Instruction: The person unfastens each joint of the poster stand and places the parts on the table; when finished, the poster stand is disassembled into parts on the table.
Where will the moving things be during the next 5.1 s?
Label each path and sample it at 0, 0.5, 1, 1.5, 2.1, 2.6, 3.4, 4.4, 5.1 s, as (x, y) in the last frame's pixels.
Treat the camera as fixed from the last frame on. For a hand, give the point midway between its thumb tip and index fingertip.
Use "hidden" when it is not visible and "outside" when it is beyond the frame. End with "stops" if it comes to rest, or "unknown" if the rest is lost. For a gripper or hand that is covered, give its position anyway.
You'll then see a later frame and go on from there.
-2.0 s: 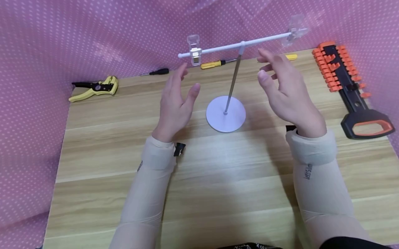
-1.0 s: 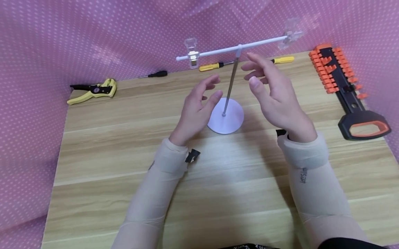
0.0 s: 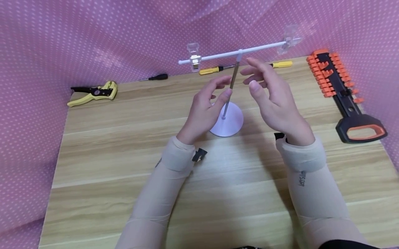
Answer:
white crossbar with clear clips: (240, 52) (240, 52) (240, 52) (240, 52) (246, 57) (247, 57) (247, 58) stops
left hand: (228, 84) (230, 89) (232, 93) (232, 94) stops
right hand: (244, 69) (245, 69) (243, 70) (241, 71) (238, 59) (236, 64) stops

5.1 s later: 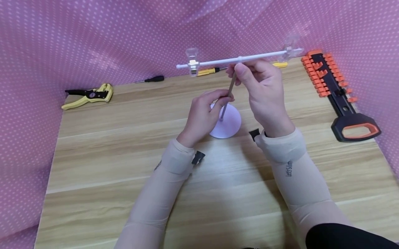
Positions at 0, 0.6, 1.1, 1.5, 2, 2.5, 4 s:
white crossbar with clear clips: (240, 59) (247, 56) (246, 57) (248, 56) (251, 54) (266, 43) (287, 39)
right hand: (230, 65) (236, 65) (235, 64) (236, 64) (238, 60) (253, 51) (280, 46)

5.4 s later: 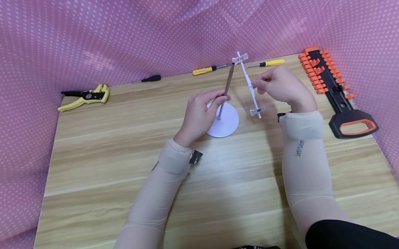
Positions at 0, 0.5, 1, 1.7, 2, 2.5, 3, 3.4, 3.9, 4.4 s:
white crossbar with clear clips: (249, 83) (251, 85) (253, 88) (246, 94) (246, 95) (247, 95) (249, 95) (251, 95) (251, 103) (251, 103)
right hand: (248, 85) (251, 88) (252, 90) (249, 95) (249, 96) (250, 96) (252, 96) (253, 96) (254, 96) (247, 88)

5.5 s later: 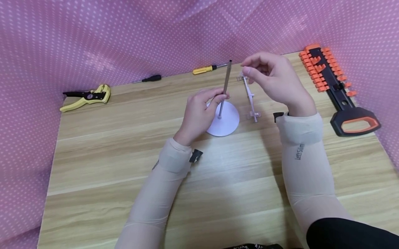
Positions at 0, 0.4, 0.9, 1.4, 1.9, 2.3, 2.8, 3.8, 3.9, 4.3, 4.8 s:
left hand: (225, 94) (225, 94) (224, 94) (224, 94) (224, 94) (224, 95) (224, 103) (218, 113) stops
right hand: (240, 69) (231, 75) (226, 81) (223, 83) stops

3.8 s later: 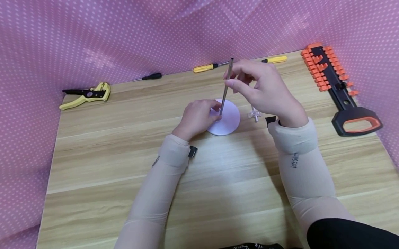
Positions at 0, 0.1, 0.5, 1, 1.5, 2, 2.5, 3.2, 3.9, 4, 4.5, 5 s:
thin metal pole: (226, 86) (226, 86) (225, 86) (225, 87) (225, 87) (225, 87) (224, 88) (225, 87) (238, 78) stops
right hand: (224, 82) (223, 82) (223, 83) (223, 84) (223, 83) (223, 84) (222, 84) (223, 83) (238, 73) stops

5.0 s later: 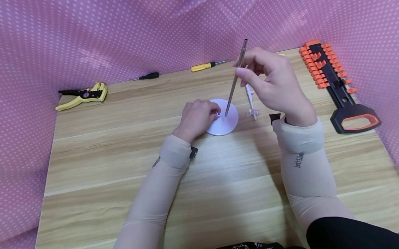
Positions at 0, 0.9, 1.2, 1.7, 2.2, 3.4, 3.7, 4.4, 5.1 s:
thin metal pole: (236, 78) (237, 81) (238, 81) (240, 82) (241, 84) stops
right hand: (235, 71) (235, 72) (235, 71) (237, 70) (238, 70) (237, 70) (238, 67) (245, 47) (244, 50)

